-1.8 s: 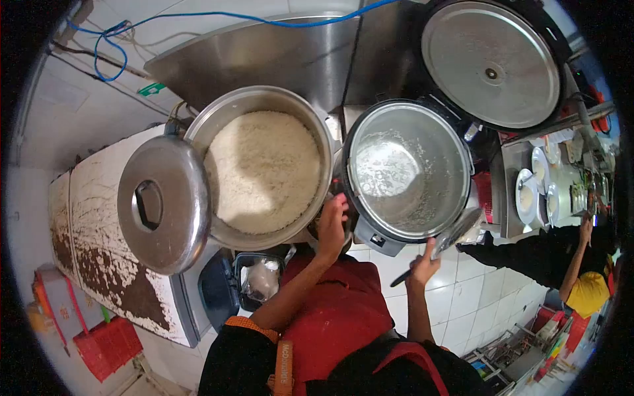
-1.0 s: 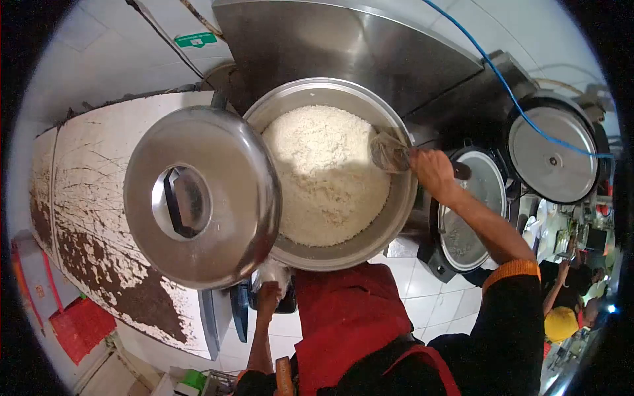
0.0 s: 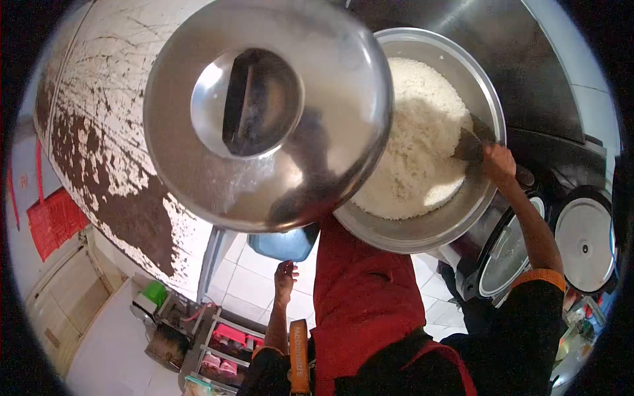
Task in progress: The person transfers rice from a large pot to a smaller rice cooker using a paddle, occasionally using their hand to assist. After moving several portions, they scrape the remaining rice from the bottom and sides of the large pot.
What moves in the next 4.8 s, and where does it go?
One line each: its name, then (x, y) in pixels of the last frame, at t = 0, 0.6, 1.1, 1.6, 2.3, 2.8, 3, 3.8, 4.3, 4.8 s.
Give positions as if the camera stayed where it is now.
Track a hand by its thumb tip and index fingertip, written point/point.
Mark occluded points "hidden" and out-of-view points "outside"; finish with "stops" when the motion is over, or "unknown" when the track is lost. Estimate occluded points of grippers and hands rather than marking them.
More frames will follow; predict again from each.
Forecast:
plastic-wrapped rice paddle: (471, 148) (470, 147) (477, 147) (477, 143) (473, 141) (470, 147) (467, 147) (462, 151) (461, 154) (460, 168)
blue trash bin lid: (281, 243) (278, 239) (279, 229) (267, 246) (233, 254) (227, 268) (239, 253) stops
left hand: (290, 263)/(292, 262) (317, 244)/(321, 243) (310, 227)/(307, 224) (283, 262)/(294, 259) (223, 249)/(234, 244) (236, 266)/(247, 256) (266, 275)/(278, 274) (295, 254)/(299, 257) (296, 252)/(294, 259) (313, 247)/(307, 255)
right hand: (487, 154)/(486, 145) (486, 160)/(487, 147) (492, 162)/(485, 140) (491, 158)/(491, 141) (486, 155)/(488, 143) (483, 152)/(485, 149) (483, 151)/(484, 148) (475, 157)/(476, 150) (475, 165)/(476, 154) (469, 185)/(473, 160)

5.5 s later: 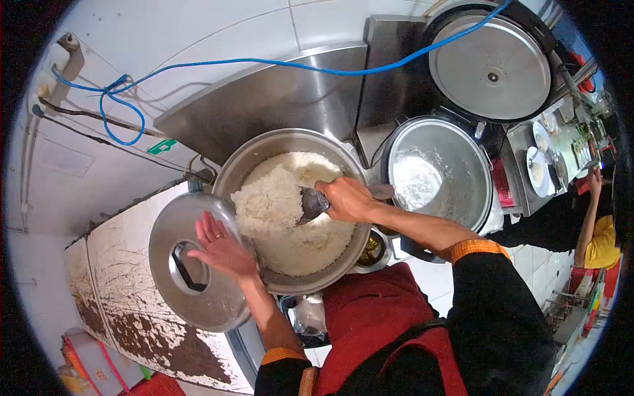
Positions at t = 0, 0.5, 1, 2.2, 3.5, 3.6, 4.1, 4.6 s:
plastic-wrapped rice paddle: (310, 204) (355, 197) (456, 188) (319, 158) (323, 156) (323, 156) (325, 163) (323, 185)
blue trash bin lid: (268, 350) (268, 350) (268, 350) (268, 350) (270, 316) stops
cooked white rice: (269, 203) (288, 184) (424, 172) (298, 209) stops
left hand: (189, 257)/(199, 219) (198, 233)/(224, 174) (329, 191)/(348, 182) (275, 305)/(277, 297) (284, 299)/(284, 294) (286, 298)/(284, 293) (284, 297)/(285, 290) (277, 302)/(280, 297)
right hand: (332, 206)/(324, 193) (375, 204)/(369, 187) (467, 202)/(471, 188) (333, 171)/(330, 163) (339, 142)/(339, 140) (340, 142)/(339, 140) (343, 156)/(342, 152) (342, 183)/(340, 176)

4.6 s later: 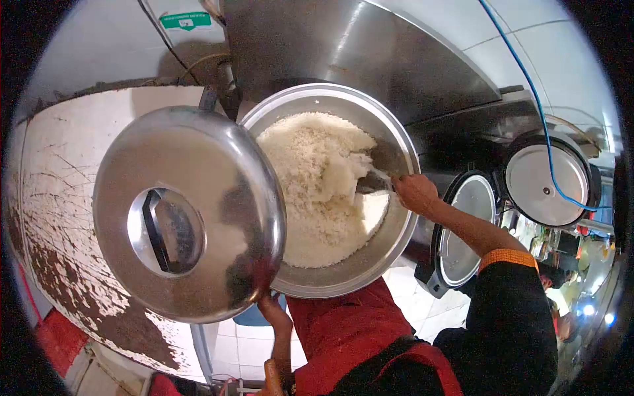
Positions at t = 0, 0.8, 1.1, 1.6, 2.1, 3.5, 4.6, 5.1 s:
plastic-wrapped rice paddle: (374, 181) (384, 184) (375, 130) (359, 123) (374, 138) (363, 149) (358, 150) (357, 153)
steel pot lid with black handle: (186, 218) (184, 218) (168, 224) stops
cooked white rice: (324, 188) (322, 190) (315, 189) (315, 189) (315, 189) (311, 185) stops
left hand: (262, 291)/(263, 283) (156, 222)/(138, 202) (139, 228)/(122, 210) (267, 306)/(268, 309) (258, 289)/(264, 273) (259, 279)/(258, 267) (264, 278)/(260, 268) (265, 279)/(259, 269)
right hand: (398, 192)/(398, 184) (414, 211)/(414, 205) (401, 154)/(402, 148) (390, 132)/(391, 130) (405, 152)/(408, 150) (372, 163)/(375, 156) (364, 157)/(365, 144) (356, 158)/(358, 148)

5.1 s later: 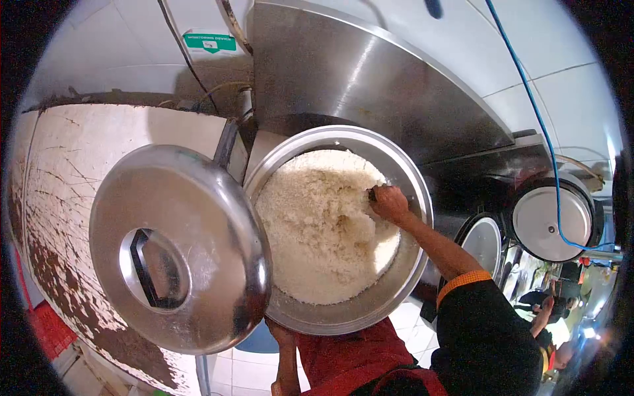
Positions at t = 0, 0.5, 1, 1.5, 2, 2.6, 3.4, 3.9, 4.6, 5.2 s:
plastic-wrapped rice paddle: (372, 195) (373, 201) (369, 178) (381, 187) (357, 188) (343, 262) (353, 222) (340, 226) (343, 236) (338, 257)
cooked white rice: (327, 226) (325, 226) (326, 231) (326, 230) (326, 238) (318, 238) (318, 247) (313, 247) (305, 246) (290, 253)
left hand: (273, 312)/(267, 302) (271, 310)/(267, 298) (268, 312)/(266, 299) (268, 311)/(264, 299) (263, 312)/(263, 298) (262, 315)/(260, 301) (256, 311)/(253, 296) (260, 310)/(258, 299) (257, 311)/(257, 298) (262, 322)/(257, 309)
right hand: (371, 200)/(374, 190) (372, 204)/(381, 203) (377, 208)/(381, 191) (376, 211)/(382, 200) (393, 218)/(391, 206) (401, 245)/(395, 233) (391, 209)/(381, 199) (364, 219)/(354, 209) (364, 234)/(357, 225) (353, 263)/(349, 251)

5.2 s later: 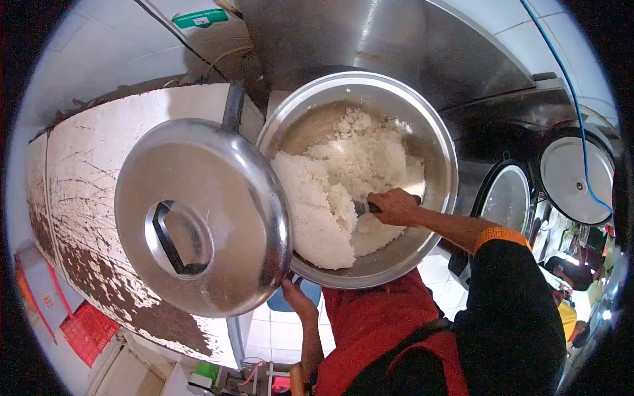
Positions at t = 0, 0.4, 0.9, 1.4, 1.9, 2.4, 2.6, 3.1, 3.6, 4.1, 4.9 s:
plastic-wrapped rice paddle: (362, 207) (376, 202) (362, 184) (365, 190) (396, 215) (492, 265) (526, 260) (527, 234) (388, 171) (337, 161) (346, 165)
cooked white rice: (317, 208) (324, 183) (317, 145) (319, 141) (331, 172) (360, 171) (463, 190) (346, 185) (346, 185) (323, 148) (318, 136)
left hand: (288, 279)/(283, 266) (313, 289)/(312, 285) (327, 190)/(309, 170) (305, 223)/(291, 204) (347, 265)/(336, 250) (425, 298)/(409, 242) (397, 261)/(386, 238) (364, 287)/(358, 283) (305, 274)/(304, 261) (301, 269)/(300, 257) (321, 291)/(316, 290)
right hand: (377, 213)/(373, 200) (385, 210)/(387, 199) (384, 197)/(385, 186) (391, 206)/(390, 193) (418, 231)/(423, 213) (497, 279)/(506, 264) (526, 279)/(534, 268) (530, 264)/(535, 257) (413, 181)/(422, 181) (347, 174)/(359, 173) (355, 181)/(366, 181)

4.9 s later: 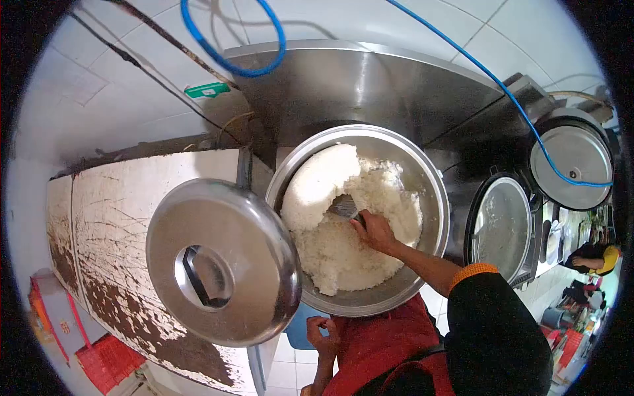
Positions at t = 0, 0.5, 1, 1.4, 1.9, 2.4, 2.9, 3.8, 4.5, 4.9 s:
plastic-wrapped rice paddle: (344, 208) (358, 206) (383, 226) (406, 238) (387, 219) (358, 199) (346, 195) (392, 224) (500, 249) (508, 249)
cooked white rice: (319, 185) (330, 181) (357, 190) (373, 201) (349, 201) (333, 185) (324, 190) (338, 176) (502, 228) (398, 235)
left hand: (330, 319)/(326, 319) (335, 253)/(305, 229) (355, 251)/(319, 225) (371, 265)/(342, 244) (371, 222)/(363, 195) (331, 201)/(324, 183) (311, 193)/(309, 176) (380, 219)/(376, 199) (507, 272)/(519, 258) (379, 278)/(373, 267)
right hand: (353, 221)/(364, 220) (366, 225)/(375, 221) (391, 246)/(399, 239) (410, 261)/(422, 250) (401, 249)/(409, 242) (380, 217)/(384, 213) (354, 210)/(366, 210) (400, 244)/(406, 239) (500, 254)/(504, 254) (518, 270)/(523, 266)

